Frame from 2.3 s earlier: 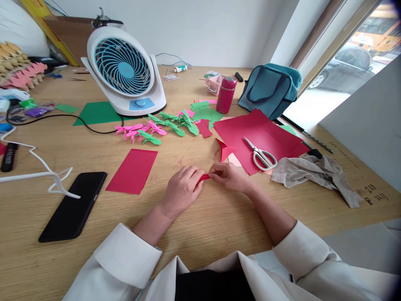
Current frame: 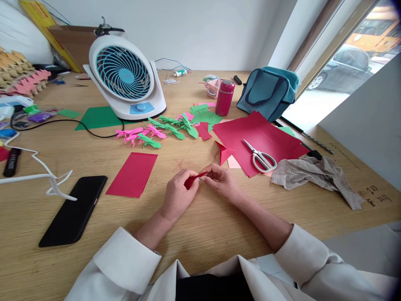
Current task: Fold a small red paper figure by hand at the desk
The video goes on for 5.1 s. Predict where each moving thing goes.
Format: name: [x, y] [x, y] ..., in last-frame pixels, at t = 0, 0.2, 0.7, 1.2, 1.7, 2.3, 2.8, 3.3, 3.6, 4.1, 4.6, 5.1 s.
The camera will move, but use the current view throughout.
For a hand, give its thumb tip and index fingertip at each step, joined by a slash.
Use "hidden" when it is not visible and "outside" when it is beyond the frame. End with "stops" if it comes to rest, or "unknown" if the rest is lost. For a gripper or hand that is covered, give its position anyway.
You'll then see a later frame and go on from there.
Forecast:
small folded red paper figure: [193, 178] [193, 179] [196, 179] [198, 183] [194, 177] [195, 179] [197, 181] [199, 179] [197, 175] [200, 174] [195, 175] [197, 188]
left hand: [196, 178]/[198, 179] [196, 179]/[199, 180] [199, 179]/[201, 179] [197, 179]/[199, 181] [193, 173]/[191, 174] [195, 172]/[191, 172] [197, 175]/[196, 174] [194, 174]/[193, 172] [194, 172]/[193, 172] [196, 172]/[194, 172] [189, 171]/[189, 169] [197, 179]/[202, 173]
right hand: [200, 178]/[201, 176] [200, 176]/[202, 178] [206, 173]/[202, 178] [207, 172]/[201, 171] [198, 184]/[198, 179] [196, 189]/[196, 176] [198, 184]/[198, 174] [198, 188]/[197, 177] [204, 180]/[200, 177] [207, 172]/[204, 174] [199, 182]/[203, 173] [204, 193]/[201, 183]

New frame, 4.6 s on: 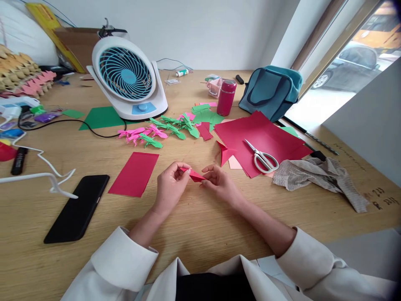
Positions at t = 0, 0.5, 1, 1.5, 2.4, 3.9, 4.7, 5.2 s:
small folded red paper figure: [195, 176] [198, 188] [196, 191] [192, 185] [185, 197] [188, 199] [190, 199] [190, 203]
left hand: [189, 171]/[189, 169] [198, 179]/[203, 174] [200, 178]/[201, 178] [197, 183]/[201, 182] [188, 190]/[192, 193] [187, 191]/[191, 193] [185, 193]/[190, 197] [185, 200]/[191, 203]
right hand: [200, 182]/[203, 174] [204, 193]/[202, 183] [206, 191]/[196, 191] [206, 194]/[195, 194] [204, 194]/[198, 194] [199, 214]/[193, 205] [200, 214]/[192, 210] [201, 214]/[195, 213]

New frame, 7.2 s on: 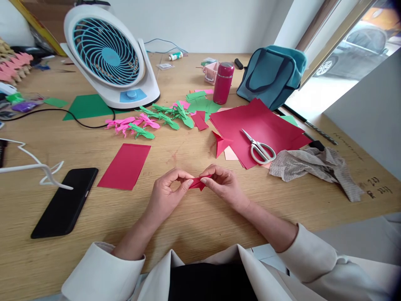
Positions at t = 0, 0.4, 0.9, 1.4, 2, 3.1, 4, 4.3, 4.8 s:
small folded red paper figure: [197, 182] [196, 181] [199, 184] [200, 186] [197, 186] [199, 183] [187, 173] [185, 175] [187, 179]
left hand: [192, 180]/[192, 182] [190, 179]/[191, 183] [194, 182]/[192, 188] [194, 183]/[194, 189] [193, 181]/[193, 189] [190, 180]/[190, 186] [184, 172]/[185, 168] [182, 171]/[179, 176] [186, 173]/[183, 179]
right hand: [201, 180]/[202, 180] [201, 180]/[203, 180] [197, 182]/[201, 181] [198, 179]/[203, 184] [197, 180]/[200, 185] [198, 180]/[200, 184] [199, 178]/[204, 183] [194, 183]/[196, 184] [195, 185]/[199, 188]

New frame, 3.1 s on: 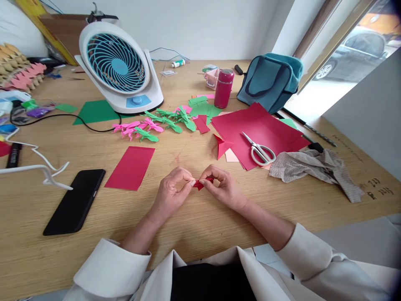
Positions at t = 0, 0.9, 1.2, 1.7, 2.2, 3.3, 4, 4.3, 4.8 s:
small folded red paper figure: [200, 183] [190, 174] [187, 176] [189, 179] [194, 184] [199, 177] stops
left hand: [193, 181]/[193, 186] [187, 173]/[188, 169] [185, 171]/[182, 177] [189, 174]/[186, 180] [195, 179]/[193, 183] [200, 187]/[198, 171] [193, 181]/[200, 172] [190, 178]/[198, 174] [198, 183]/[198, 170]
right hand: [200, 180]/[202, 184] [201, 178]/[205, 184] [196, 183]/[198, 184] [197, 185]/[201, 189] [194, 186]/[201, 187] [201, 177]/[202, 171] [199, 178]/[201, 171] [198, 181]/[199, 173] [201, 178]/[202, 174]

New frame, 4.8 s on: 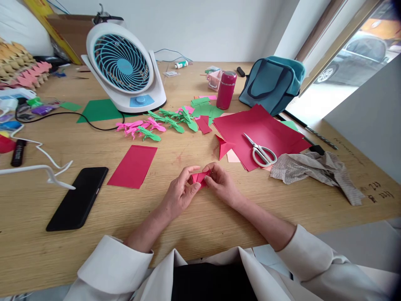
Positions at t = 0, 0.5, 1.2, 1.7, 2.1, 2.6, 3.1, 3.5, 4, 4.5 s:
small folded red paper figure: [200, 178] [198, 178] [197, 177] [200, 179] [202, 180] [202, 182] [202, 181] [199, 185] stops
left hand: [200, 182]/[200, 170] [197, 186]/[198, 168] [197, 181]/[198, 170] [195, 182]/[202, 182] [196, 184]/[200, 190] [197, 185]/[202, 188] [198, 185]/[202, 189] [189, 171]/[203, 179] [201, 180]/[206, 183] [203, 183]/[210, 180]

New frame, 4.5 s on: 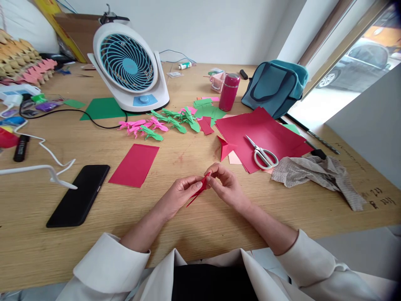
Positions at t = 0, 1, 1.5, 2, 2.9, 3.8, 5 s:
small folded red paper figure: [201, 187] [199, 187] [198, 188] [198, 188] [199, 181] [197, 179] [202, 184]
left hand: [205, 184]/[211, 181] [206, 182]/[209, 182] [203, 182]/[208, 182] [203, 182]/[208, 182] [201, 179]/[198, 179] [196, 175]/[195, 180] [198, 181]/[200, 183]
right hand: [206, 177]/[208, 179] [205, 177]/[206, 180] [205, 178]/[206, 181] [204, 179]/[205, 180] [205, 184]/[202, 185] [203, 188]/[193, 190] [202, 179]/[204, 182]

